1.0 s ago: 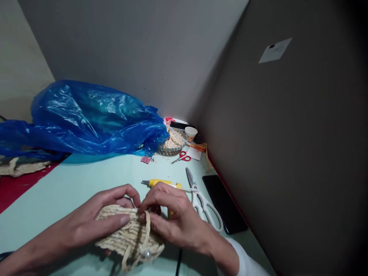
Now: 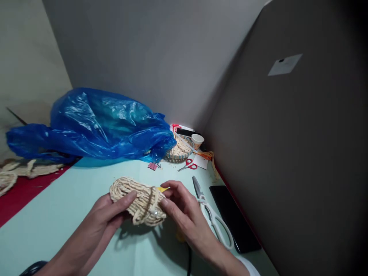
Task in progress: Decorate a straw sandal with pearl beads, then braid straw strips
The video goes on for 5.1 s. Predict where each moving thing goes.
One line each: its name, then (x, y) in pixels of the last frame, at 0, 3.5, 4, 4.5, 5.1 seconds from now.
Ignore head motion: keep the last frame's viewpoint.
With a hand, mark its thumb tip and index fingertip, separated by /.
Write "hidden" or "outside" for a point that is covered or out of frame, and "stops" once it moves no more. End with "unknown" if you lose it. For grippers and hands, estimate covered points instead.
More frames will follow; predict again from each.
yellow hot glue gun: (164, 190) (164, 190) (164, 190) (172, 199) (171, 191)
right hand: (162, 200)/(160, 191) (194, 236)/(200, 238) (215, 215)/(208, 203) (191, 199)/(186, 198) (195, 198)/(186, 191)

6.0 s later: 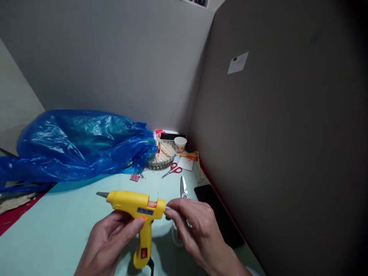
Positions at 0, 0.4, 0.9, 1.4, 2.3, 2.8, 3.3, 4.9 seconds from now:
yellow hot glue gun: (141, 212) (137, 205) (127, 200) (132, 197) (165, 176) (157, 181) (49, 254) hidden
left hand: (146, 214)/(147, 205) (140, 210)/(143, 199) (133, 204)/(130, 196) (140, 204)/(135, 196) (150, 204)/(152, 198) outside unknown
right hand: (169, 209)/(166, 215) (172, 203)/(174, 185) (128, 260)/(122, 250) (121, 259)/(131, 251) (152, 211)/(151, 207) (149, 216)/(148, 214) outside unknown

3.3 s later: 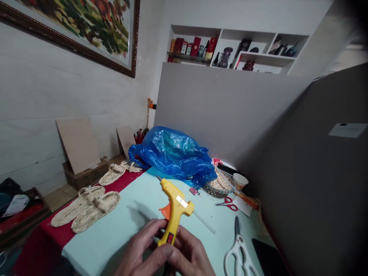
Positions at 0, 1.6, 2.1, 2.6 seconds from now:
yellow hot glue gun: (176, 205) hidden hidden (250, 220)

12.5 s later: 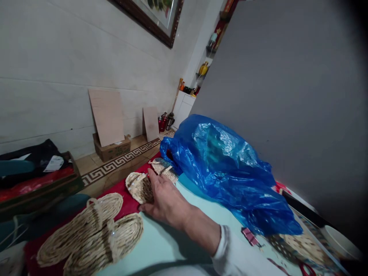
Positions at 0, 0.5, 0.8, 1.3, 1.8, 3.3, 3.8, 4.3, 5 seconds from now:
small straw sandal with pearl-studded strap: (141, 188) (194, 197) outside outside outside outside outside outside outside
right hand: (140, 207)/(149, 171) (202, 217)/(202, 189) outside outside outside outside outside outside outside

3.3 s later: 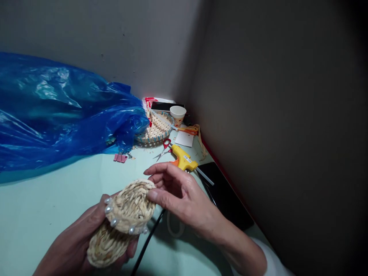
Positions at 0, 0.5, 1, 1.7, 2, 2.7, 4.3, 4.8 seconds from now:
small straw sandal with pearl-studded strap: (122, 222) (125, 219) (126, 226) (139, 209) (140, 207) (144, 213) (104, 223) (119, 225)
right hand: (143, 192)/(145, 177) (139, 194)/(145, 186) (134, 203)/(144, 192) (149, 189)/(156, 182) (152, 181)/(155, 173) (144, 193)/(156, 173) (133, 227)/(131, 207) (155, 212)/(145, 205)

